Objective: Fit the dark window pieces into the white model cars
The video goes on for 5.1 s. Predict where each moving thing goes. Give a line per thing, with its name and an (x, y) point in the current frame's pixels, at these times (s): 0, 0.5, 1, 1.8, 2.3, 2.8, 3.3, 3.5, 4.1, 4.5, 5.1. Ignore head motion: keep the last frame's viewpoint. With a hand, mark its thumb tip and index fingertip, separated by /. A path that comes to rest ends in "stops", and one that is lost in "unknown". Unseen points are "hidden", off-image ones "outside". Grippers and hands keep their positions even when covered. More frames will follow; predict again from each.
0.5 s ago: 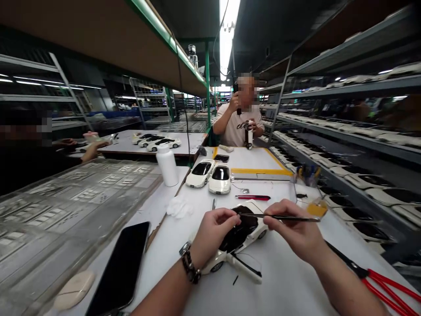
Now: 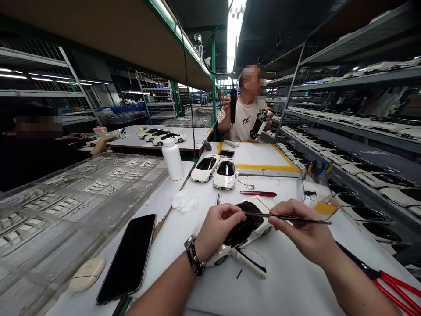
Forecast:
metal tweezers: (289, 219) (293, 221) (287, 215) (281, 214) (280, 211) (290, 204) (291, 206) (295, 206) (294, 222) stops
small dark window piece: (243, 213) (241, 214) (239, 208) (237, 205) (237, 206) (242, 211) (243, 212) (248, 217) (238, 222) stops
left hand: (248, 214)/(246, 217) (245, 213)/(243, 217) (244, 208)/(243, 213) (243, 206)/(241, 213) (243, 208)/(240, 214) (248, 213)/(244, 220) (247, 214)/(245, 220) (251, 220)/(250, 225) (254, 225)/(257, 226) stops
right hand: (270, 219)/(273, 218) (272, 221)/(278, 221) (267, 211)/(278, 216) (268, 207)/(276, 216) (269, 205)/(275, 214) (283, 198)/(288, 206) (284, 198)/(289, 207) (288, 200)/(293, 209) (283, 215)/(294, 225) stops

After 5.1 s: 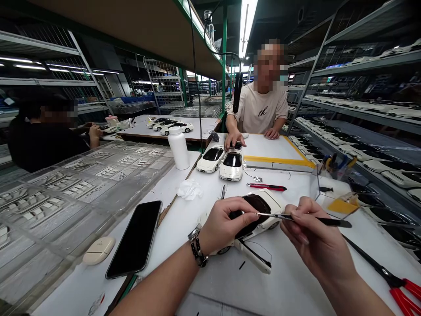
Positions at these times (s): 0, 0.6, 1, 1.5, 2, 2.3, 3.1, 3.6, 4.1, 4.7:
metal tweezers: (307, 219) (320, 230) (326, 241) (325, 241) (324, 235) (330, 235) (329, 233) (310, 240) (324, 237) (322, 205)
small dark window piece: (244, 213) (245, 211) (243, 211) (244, 212) (243, 211) (253, 215) (251, 212) (251, 213) (253, 212) (248, 204)
left hand: (260, 216)/(261, 219) (258, 214)/(259, 217) (258, 214)/(257, 217) (258, 215)/(258, 217) (258, 216)/(262, 211) (257, 221)/(262, 221) (255, 219)/(259, 222) (254, 222)/(258, 225) (255, 220)/(258, 226) (256, 216)/(251, 225)
right hand: (292, 210)/(305, 221) (294, 217)/(306, 227) (297, 227)/(309, 232) (293, 226)/(304, 231) (297, 223)/(305, 229) (297, 222)/(306, 229) (281, 219)/(297, 229) (275, 228)/(285, 235) (281, 226)/(292, 232) (294, 213)/(299, 211)

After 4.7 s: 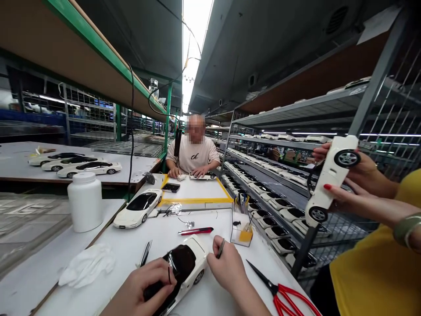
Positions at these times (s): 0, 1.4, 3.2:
metal tweezers: (220, 248) (220, 243) (217, 270)
small dark window piece: (170, 267) (171, 271) (175, 300)
left hand: (177, 280)/(172, 295) (176, 286)/(172, 302) outside

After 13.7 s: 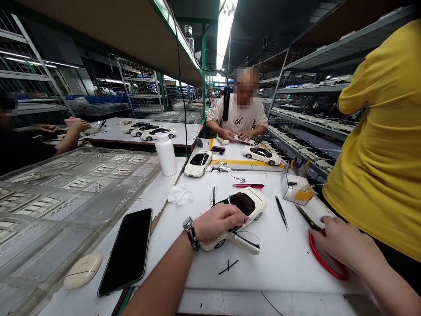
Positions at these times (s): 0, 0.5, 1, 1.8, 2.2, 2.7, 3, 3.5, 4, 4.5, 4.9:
red-handled scissors: (321, 240) (336, 248) stops
small translucent glue bottle: hidden hidden hidden (272, 207) (265, 210) (265, 212) (264, 211) (264, 211) (276, 207) (270, 182) (274, 184)
left hand: (246, 215)/(250, 222) (245, 213)/(246, 226) (233, 194)/(233, 222) (232, 191)/(231, 220) (237, 195)/(232, 222) (235, 194)/(232, 222) (236, 194)/(231, 222) (237, 196)/(231, 222) (233, 193)/(231, 222) (235, 197)/(233, 225) (239, 201)/(234, 228)
right hand: (312, 225)/(319, 229) (258, 187)/(264, 186) unknown

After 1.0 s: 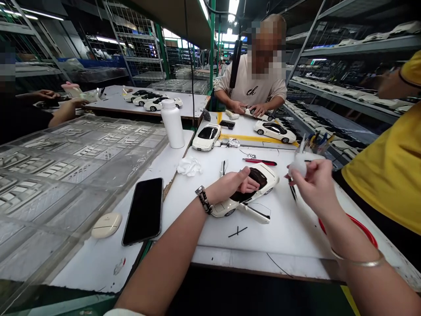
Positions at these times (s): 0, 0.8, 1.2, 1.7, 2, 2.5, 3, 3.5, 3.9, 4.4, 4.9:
metal tweezers: (291, 187) (291, 187) (291, 187) (291, 187) (291, 187) (291, 187) (291, 187) (291, 187) (291, 187) (294, 180) (303, 185)
small translucent glue bottle: hidden (286, 181) (278, 184) (277, 185) (277, 185) (277, 185) (291, 181) (284, 157) (286, 161) (282, 164) hidden
left hand: (250, 164)/(245, 193) (249, 161)/(243, 191) (254, 165)/(244, 192) (252, 164)/(243, 192) (253, 165)/(243, 192) (254, 166)/(243, 192) (249, 163)/(243, 192) (252, 168)/(245, 196) (256, 172)/(246, 198) (254, 172)/(245, 199) unknown

